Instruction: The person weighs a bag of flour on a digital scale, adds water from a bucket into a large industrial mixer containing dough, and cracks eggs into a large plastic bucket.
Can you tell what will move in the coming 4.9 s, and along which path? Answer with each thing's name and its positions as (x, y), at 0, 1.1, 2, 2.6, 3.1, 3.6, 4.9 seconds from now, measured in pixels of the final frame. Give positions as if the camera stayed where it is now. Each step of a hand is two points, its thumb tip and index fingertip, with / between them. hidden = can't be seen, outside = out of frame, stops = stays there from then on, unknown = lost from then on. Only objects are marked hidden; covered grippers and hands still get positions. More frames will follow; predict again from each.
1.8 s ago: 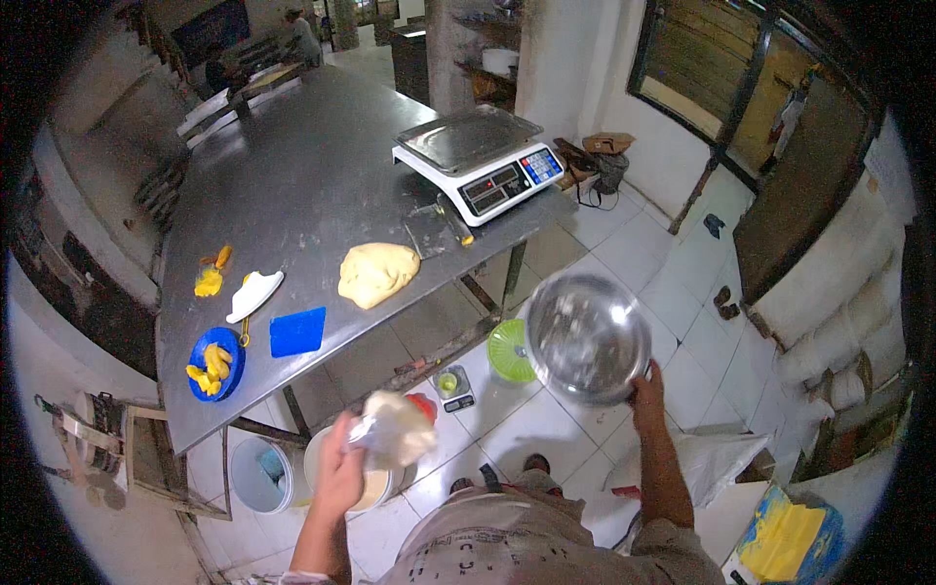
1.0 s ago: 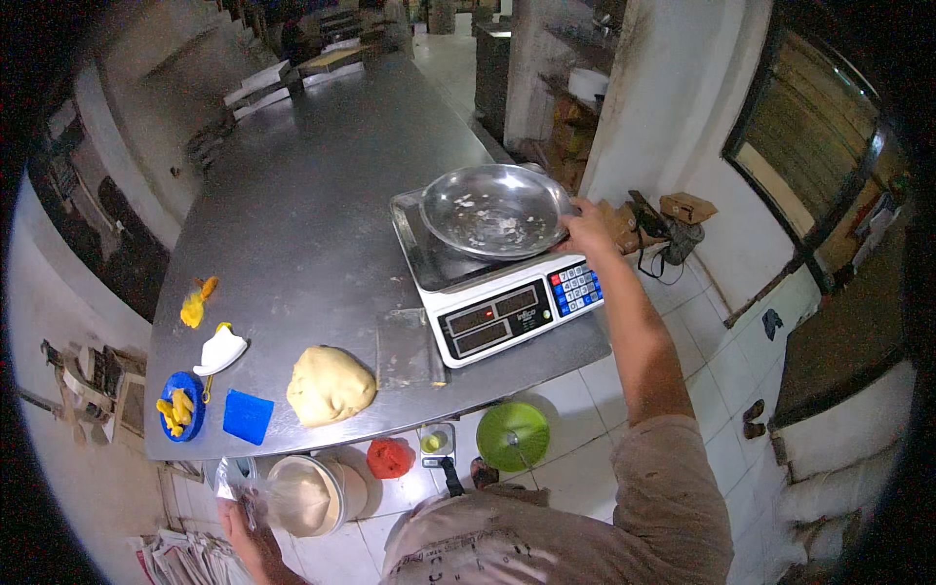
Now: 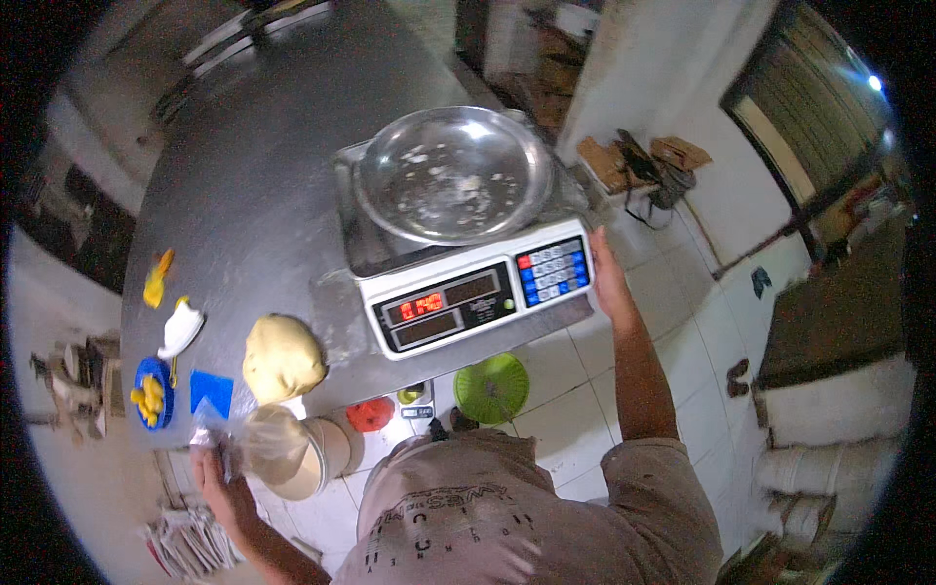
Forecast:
partly filled clear plastic bag: (260, 437) (452, 138) (458, 141) (462, 138) (444, 130) (463, 125) (466, 93)
left hand: (209, 446)/(202, 428) outside/(432, 10) (423, 134)/(424, 116) (434, 94)/(425, 103) (417, 81)/(406, 91) (452, 81)/(441, 78) (422, 126)/(396, 119)
right hand: (602, 231)/(575, 231) (573, 179)/(464, 198) (471, 117)/(445, 86) (505, 99)/(513, 82) (475, 97)/(481, 93) (479, 93)/(484, 89) (501, 56)/(512, 62)

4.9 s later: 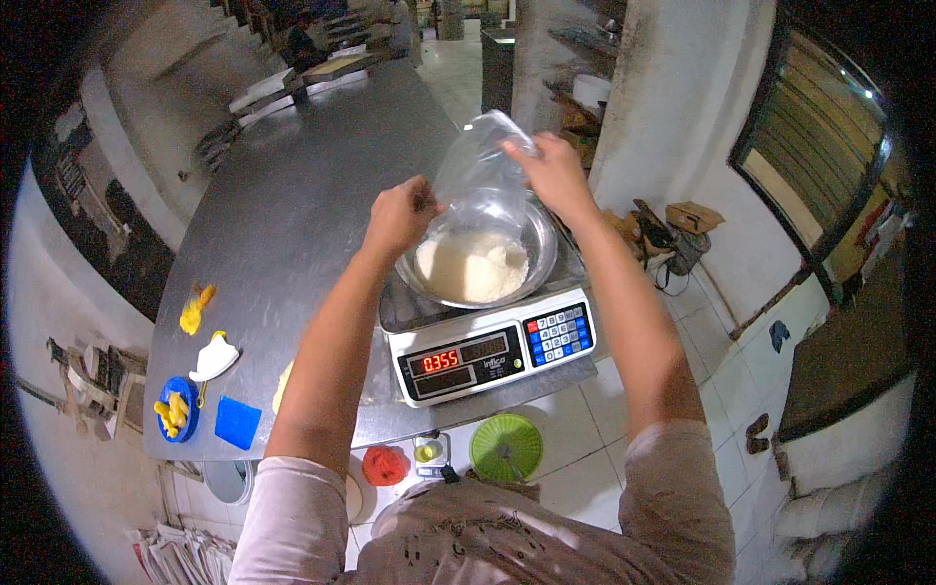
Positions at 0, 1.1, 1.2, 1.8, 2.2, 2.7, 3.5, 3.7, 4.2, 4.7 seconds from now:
partly filled clear plastic bag: (480, 178) (466, 178) (472, 172) (500, 187) (504, 178) (536, 134) outside outside outside hidden
left hand: (444, 207)/(423, 200) (444, 229)/(430, 231) (440, 216)/(430, 225) (443, 183)/(431, 208) (457, 193)/(460, 224) (420, 198)/(437, 215) outside outside outside unknown
right hand: (506, 147)/(517, 150) (449, 140)/(462, 135) (475, 131)/(485, 132) (532, 162)/(536, 165) (542, 160)/(548, 164) (577, 128)/(584, 132) outside/(276, 579) outside outside unknown

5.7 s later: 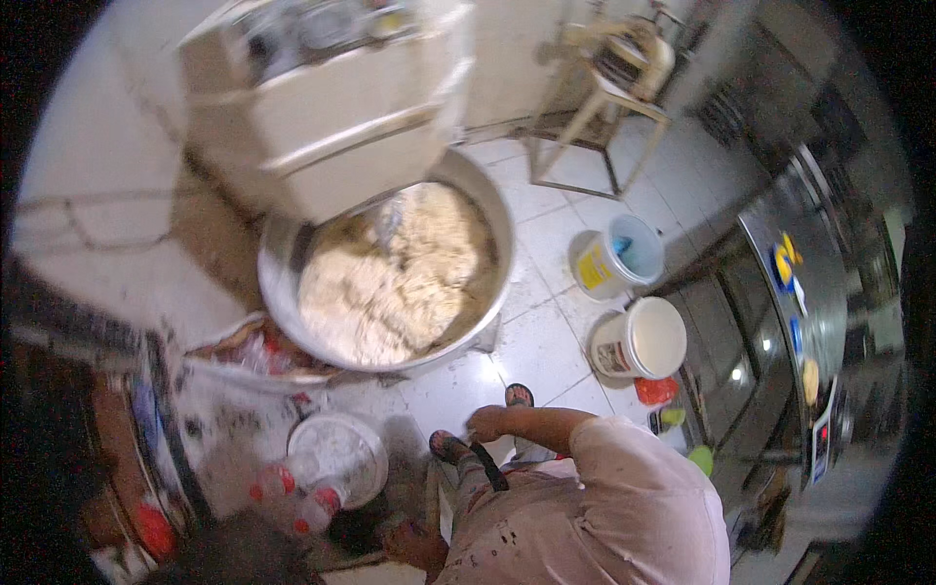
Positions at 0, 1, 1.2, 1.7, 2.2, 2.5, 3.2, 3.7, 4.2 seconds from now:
blue plastic water dipper: (622, 246) (622, 246) (619, 256) (607, 253) (615, 235) (628, 235) (659, 228) (691, 176) (628, 162)
left hand: (413, 500)/(398, 500) (513, 383)/(501, 388) (511, 396)/(501, 403) (509, 418)/(500, 428) (485, 473)/(479, 483) (501, 423)/(492, 433) (517, 401)/(506, 409) (604, 264)/(582, 274) outside
right hand: (469, 440)/(471, 431) (599, 279)/(601, 281) (590, 278)/(594, 282) (598, 287)/(601, 289) (607, 271)/(609, 273) (614, 270)/(616, 272) (636, 259)/(636, 265) (675, 217)/(676, 221) (656, 230)/(653, 234)

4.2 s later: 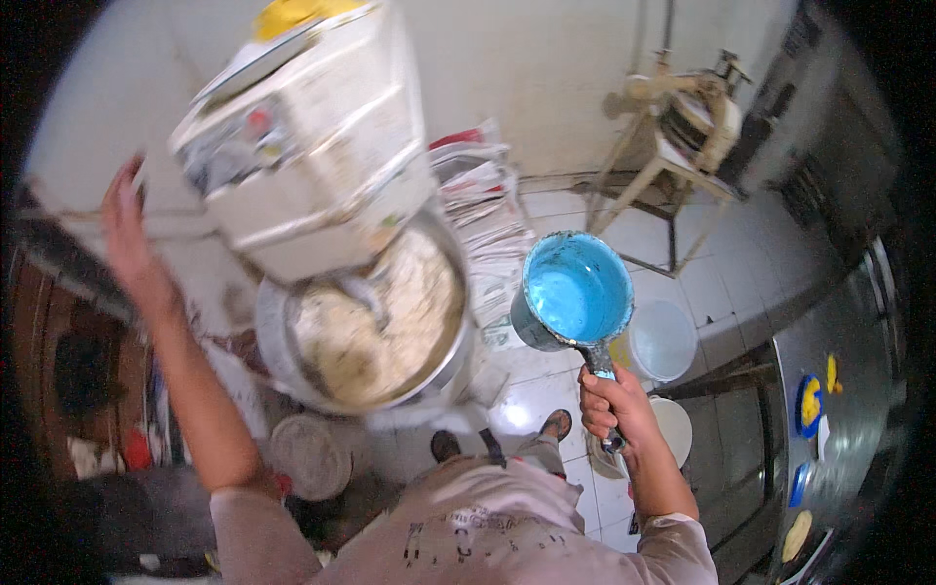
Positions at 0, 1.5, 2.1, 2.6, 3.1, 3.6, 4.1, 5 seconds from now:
blue plastic water dipper: (573, 291) (387, 339) (376, 336) (367, 337) (363, 335) (363, 341) stops
left hand: (131, 192)/(140, 156) (172, 120)/(200, 103) (177, 121)/(200, 102) (180, 118)/(202, 101) (179, 118)/(201, 100) (180, 118)/(203, 98) (181, 117)/(202, 95) (196, 114)/(206, 93)
right hand: (590, 379)/(591, 380) (413, 409)/(419, 395) (407, 408)/(412, 393) (403, 409)/(404, 394) (399, 409)/(402, 393) (405, 412)/(405, 398) (405, 416)/(407, 401) (422, 410)/(414, 398)

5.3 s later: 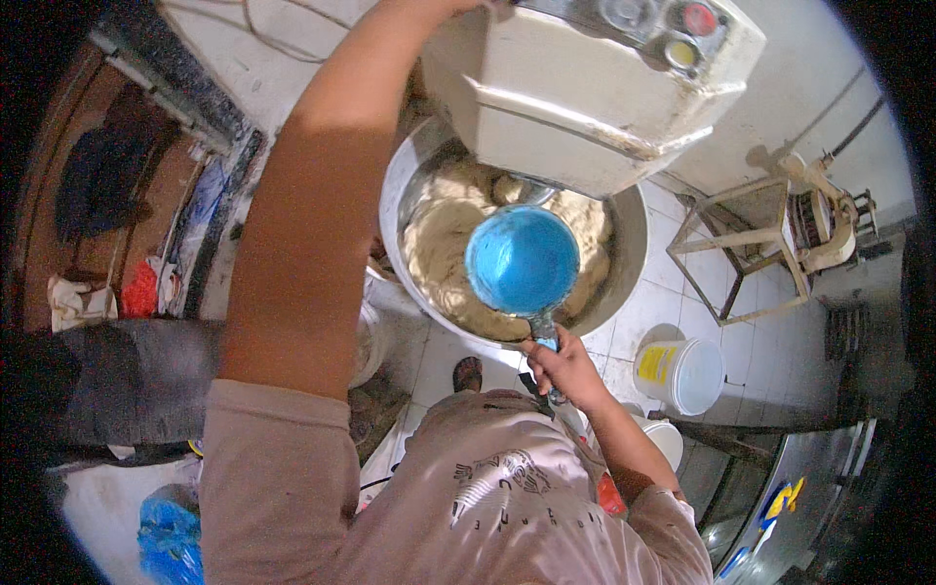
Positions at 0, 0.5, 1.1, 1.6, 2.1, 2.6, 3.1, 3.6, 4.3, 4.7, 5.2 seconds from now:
blue plastic water dipper: (522, 260) (743, 324) (688, 381) (686, 376) (686, 376) (686, 376) hidden hidden hidden hidden hidden
left hand: outside outside (634, 76)/(631, 13) (639, 74)/(642, 22) (718, 167)/(736, 130) (640, 507)/(649, 502) outside outside outside outside outside
right hand: (527, 350)/(533, 343) (713, 386)/(704, 390) (676, 385)/(670, 390) (650, 380)/(647, 384) (549, 449)/(535, 455) (479, 521)/(471, 516) outside outside outside outside/(332, 582) (312, 559)/(316, 549)

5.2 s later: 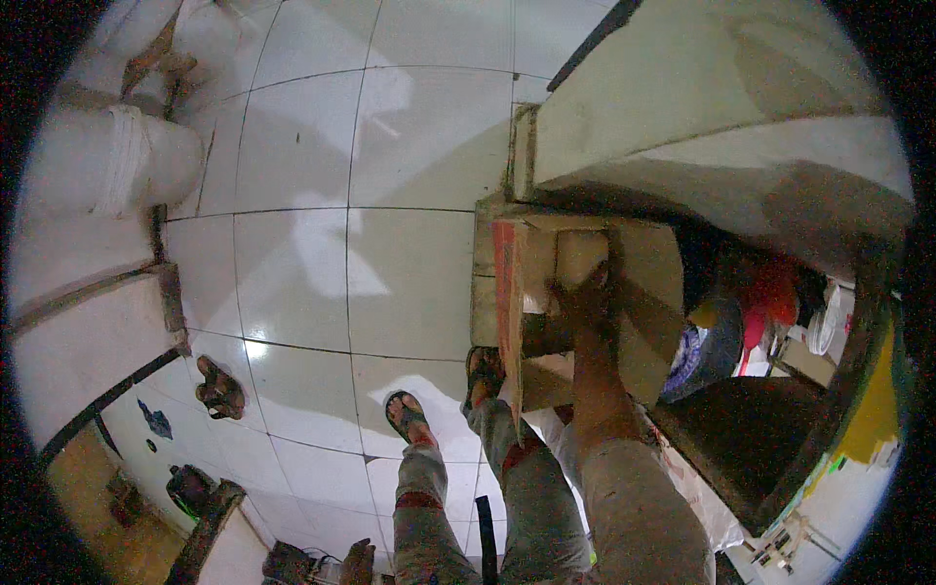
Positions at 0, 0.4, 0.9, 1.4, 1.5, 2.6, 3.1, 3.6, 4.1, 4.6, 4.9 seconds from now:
full sealed bag of flour: (581, 256) (576, 296) outside outside outside (820, 531) (832, 494) (860, 462) (808, 536) outside outside
blue utility knife: (861, 410) (861, 410) (861, 410) (861, 410) (861, 410) (861, 410) (863, 383) (866, 468) (778, 578) outside outside
left hand: (369, 548)/(368, 538) (344, 549)/(352, 544) (320, 572)/(314, 541) outside outside (819, 542)/(825, 514) (833, 514)/(828, 484) (861, 477)/(864, 446) (814, 540)/(810, 527) outside outside
right hand: (576, 271)/(589, 273) (605, 296)/(587, 292) outside outside outside (818, 493)/(817, 487) (847, 388)/(852, 381) (860, 463)/(856, 462) (772, 572)/(773, 566) outside outside

